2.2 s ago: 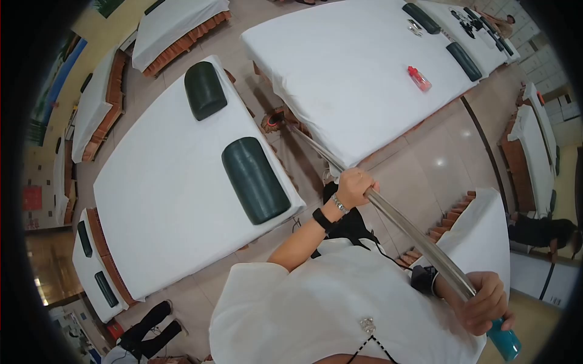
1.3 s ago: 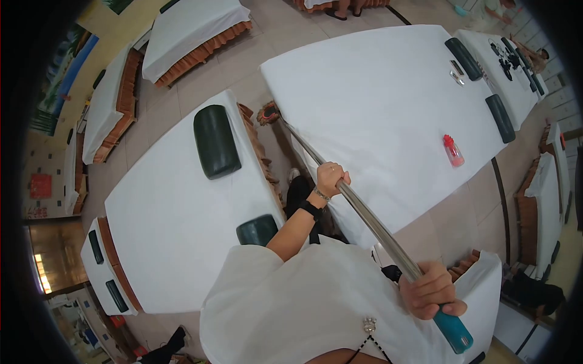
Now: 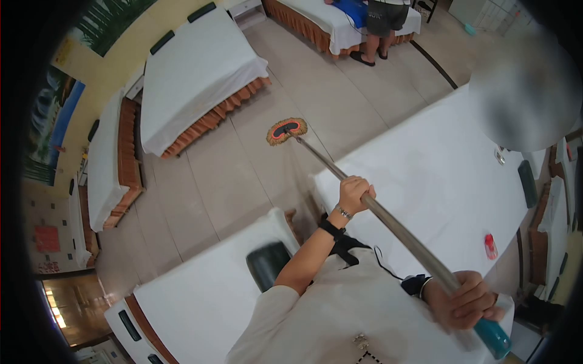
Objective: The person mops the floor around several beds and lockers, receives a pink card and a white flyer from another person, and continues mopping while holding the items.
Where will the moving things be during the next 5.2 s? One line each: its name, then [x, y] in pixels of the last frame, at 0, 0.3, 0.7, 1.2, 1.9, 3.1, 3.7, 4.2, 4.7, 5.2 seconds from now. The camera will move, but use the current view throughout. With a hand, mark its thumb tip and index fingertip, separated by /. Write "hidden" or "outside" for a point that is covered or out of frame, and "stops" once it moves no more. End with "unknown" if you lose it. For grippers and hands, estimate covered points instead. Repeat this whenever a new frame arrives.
mop with metal pole and orange head: [337, 172] [346, 100] [333, 63] [265, 38] [172, 180] [281, 73] [227, 95] [330, 48] [415, 31] [439, 26]
left hand: [372, 185]/[363, 193] [376, 133]/[368, 140] [367, 115]/[354, 115] [279, 82]/[269, 79] [152, 220]/[152, 217] [284, 113]/[281, 109] [224, 160]/[223, 149] [318, 104]/[313, 95] [415, 72]/[417, 69] [446, 57]/[441, 53]
right hand: [485, 314]/[488, 312] [527, 199]/[529, 201] [554, 155]/[552, 166] [236, 30]/[230, 37] [76, 289]/[77, 287] [180, 109]/[177, 111] [75, 148]/[77, 157] [184, 44]/[178, 58] [408, 14]/[408, 17] [452, 1]/[454, 5]

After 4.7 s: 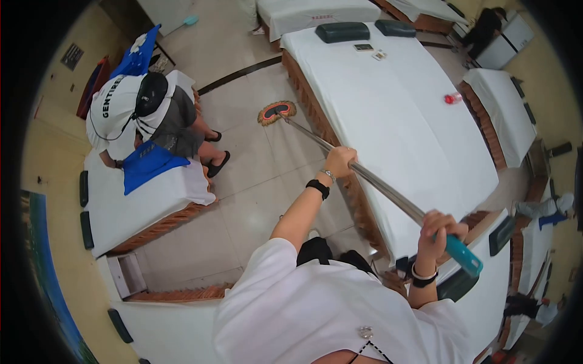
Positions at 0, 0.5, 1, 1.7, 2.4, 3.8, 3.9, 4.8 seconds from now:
mop with metal pole and orange head: [324, 145] [299, 83] [250, 2] [198, 2] outside outside outside outside
left hand: [354, 162]/[353, 160] [348, 106]/[342, 109] [286, 8]/[281, 12] [225, 5]/[222, 6] outside outside outside outside
right hand: [448, 228]/[452, 231] [462, 114]/[465, 121] outside outside outside outside outside outside

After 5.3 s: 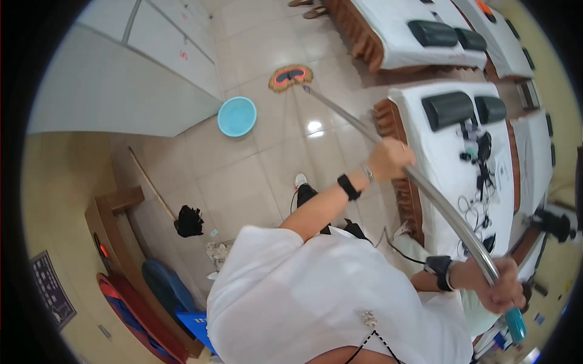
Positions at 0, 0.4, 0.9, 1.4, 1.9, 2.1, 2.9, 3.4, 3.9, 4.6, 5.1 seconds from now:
mop with metal pole and orange head: [366, 131] [292, 45] [325, 13] outside outside outside outside outside outside outside hidden
left hand: [408, 166]/[407, 165] [345, 71]/[339, 68] [388, 39]/[385, 31] [263, 93]/[254, 96] [282, 3]/outside outside outside outside outside outside unknown
right hand: [509, 306]/[510, 303] [456, 138]/[464, 132] unknown

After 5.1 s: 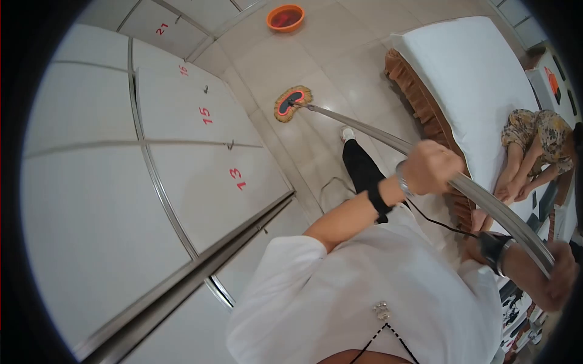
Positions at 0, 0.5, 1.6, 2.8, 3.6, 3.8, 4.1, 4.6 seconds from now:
mop with metal pole and orange head: [394, 142] [332, 48] [346, 70] outside outside outside outside outside
left hand: [452, 178]/[452, 171] [319, 53]/[316, 54] [320, 151]/[324, 151] outside outside outside outside outside

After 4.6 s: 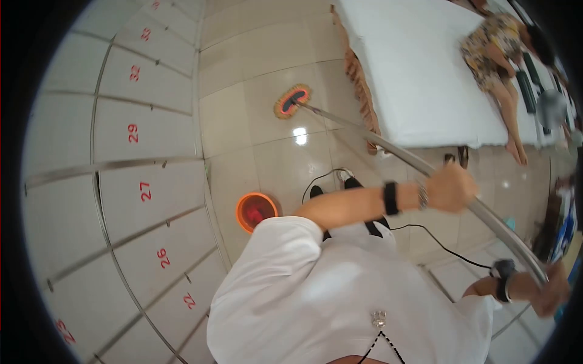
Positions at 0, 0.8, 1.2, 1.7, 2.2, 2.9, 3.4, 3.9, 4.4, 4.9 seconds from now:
mop with metal pole and orange head: [404, 155] [392, 135] [323, 9] [319, 46] [258, 95] [259, 149] [314, 350] [383, 355] [470, 308] [428, 324]
left hand: [461, 202]/[461, 196] [435, 200]/[434, 191] [349, 41]/[350, 38] [364, 76]/[360, 71] [276, 145]/[273, 132] [304, 188]/[304, 185] outside outside [437, 310]/[440, 313] outside
right hand: [555, 287]/[556, 285] [504, 361]/[500, 355] [390, 51]/[399, 51] [550, 232]/[576, 205] unknown

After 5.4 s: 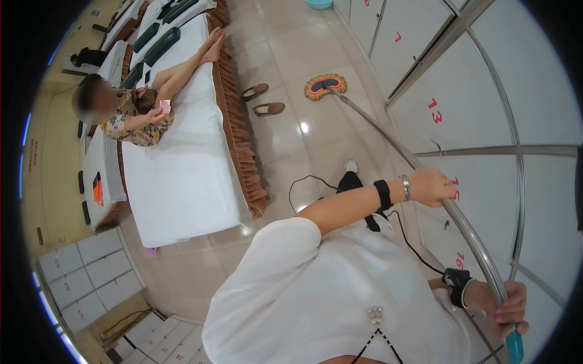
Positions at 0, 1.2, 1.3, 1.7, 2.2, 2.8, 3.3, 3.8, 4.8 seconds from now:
mop with metal pole and orange head: [404, 152] [350, 19] [350, 6] outside outside outside outside outside outside
pink card with white flyer: [165, 107] [165, 107] [165, 107] [165, 107] [165, 107] [165, 107] [165, 107] [165, 107] [191, 57]
left hand: [440, 200]/[443, 196] [393, 61]/[391, 49] [351, 43]/[344, 27] [187, 71]/[196, 74] [184, 72]/[191, 69] [202, 28]/[209, 29] [216, 7]/[223, 9] [191, 5]/[197, 5] [184, 19]/[187, 16]
right hand: [511, 330]/[514, 328] [524, 72]/[528, 70] [490, 19]/[495, 18] outside unknown

